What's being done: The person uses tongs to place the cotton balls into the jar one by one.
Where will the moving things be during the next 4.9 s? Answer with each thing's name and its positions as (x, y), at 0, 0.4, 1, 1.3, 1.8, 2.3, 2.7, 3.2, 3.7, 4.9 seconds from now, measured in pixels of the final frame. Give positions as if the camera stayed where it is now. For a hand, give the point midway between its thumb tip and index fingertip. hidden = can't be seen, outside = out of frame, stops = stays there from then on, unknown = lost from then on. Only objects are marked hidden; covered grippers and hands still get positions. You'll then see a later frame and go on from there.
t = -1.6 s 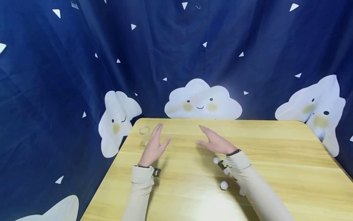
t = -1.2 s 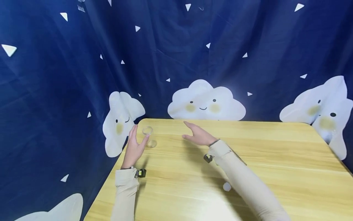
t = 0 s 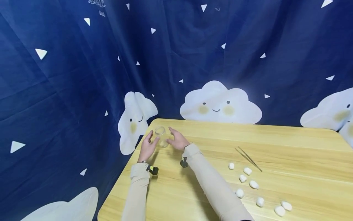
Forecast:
clear plastic jar: (162, 137) (162, 137) (163, 138) (164, 139) (168, 140) (175, 141) (180, 142) (189, 143) (198, 145) (204, 147)
left hand: (154, 134) (156, 133) (158, 135) (159, 136) (162, 137) (170, 137) (176, 138) (185, 139) (194, 141) (200, 143)
right hand: (166, 133) (163, 133) (163, 134) (164, 134) (168, 135) (176, 136) (181, 137) (191, 139) (200, 141) (207, 143)

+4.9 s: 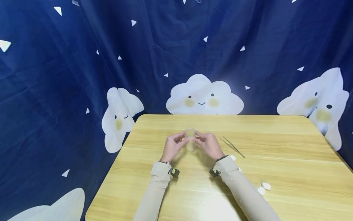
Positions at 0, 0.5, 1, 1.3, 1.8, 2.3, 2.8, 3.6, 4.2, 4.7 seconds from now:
left hand: (187, 136) (189, 134) (191, 131) stops
right hand: (193, 136) (195, 134) (195, 134) (195, 134) (194, 134) (196, 134) (205, 131) (232, 130) (235, 139) (235, 147)

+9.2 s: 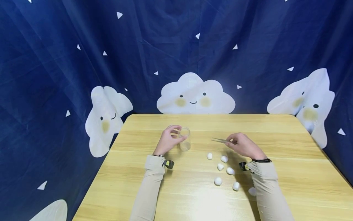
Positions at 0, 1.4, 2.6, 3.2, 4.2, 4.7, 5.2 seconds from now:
metal tweezers: (225, 142) (224, 149) stops
right hand: (225, 144) (224, 153) (224, 156) (222, 157) (224, 156) stops

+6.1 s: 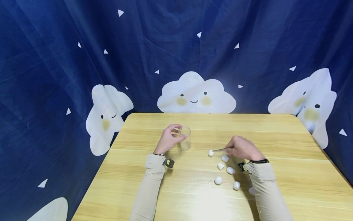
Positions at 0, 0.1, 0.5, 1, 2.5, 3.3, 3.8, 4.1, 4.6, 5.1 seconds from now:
white cotton ball: (211, 153) (211, 153) (211, 152) (211, 151) (210, 149) (210, 148) (209, 147) (210, 146) stops
right hand: (227, 154) (228, 154) (228, 153) (227, 152) (226, 150) (225, 149) (225, 149) (225, 149) (224, 147) (224, 145)

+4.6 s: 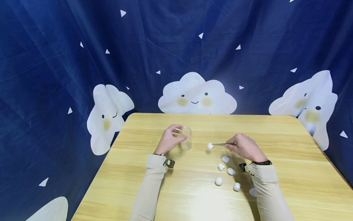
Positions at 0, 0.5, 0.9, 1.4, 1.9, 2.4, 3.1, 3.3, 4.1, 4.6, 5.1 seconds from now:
metal tweezers: (224, 144) (224, 144) (224, 143) (224, 143) (223, 142) (221, 142) (221, 141) (220, 140) (218, 137) (216, 135) (213, 132)
white cotton ball: (210, 145) (209, 145) (209, 144) (209, 143) (209, 142) (207, 142) (206, 141) (206, 140) (204, 137) (202, 135) (199, 132)
right hand: (225, 147) (224, 146) (225, 145) (224, 146) (224, 145) (223, 145) (222, 144) (222, 143) (220, 140) (218, 137) (215, 135)

